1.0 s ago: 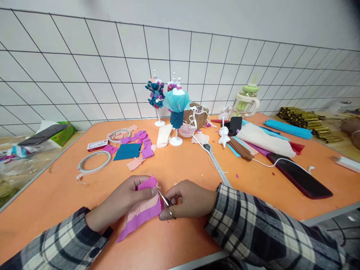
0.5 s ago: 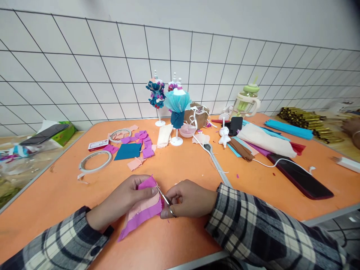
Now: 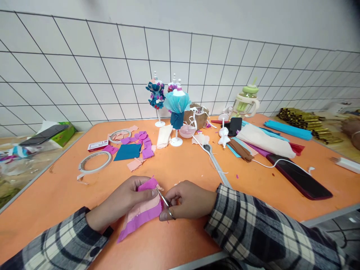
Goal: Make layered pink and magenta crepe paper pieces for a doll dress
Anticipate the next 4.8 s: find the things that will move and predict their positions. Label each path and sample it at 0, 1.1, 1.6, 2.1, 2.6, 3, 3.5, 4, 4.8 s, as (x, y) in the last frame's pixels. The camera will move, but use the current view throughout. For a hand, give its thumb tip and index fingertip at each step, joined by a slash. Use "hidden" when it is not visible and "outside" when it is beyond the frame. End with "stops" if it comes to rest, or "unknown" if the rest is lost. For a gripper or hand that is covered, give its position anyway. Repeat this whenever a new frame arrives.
left hand: (161, 193)/(155, 199) (159, 183)/(158, 190) (161, 185)/(156, 193) (161, 186)/(157, 194) (161, 186)/(152, 195) (161, 187)/(157, 194) (160, 187)/(152, 196) stops
right hand: (156, 226)/(171, 218) (156, 217)/(172, 210) (157, 224)/(171, 215) stops

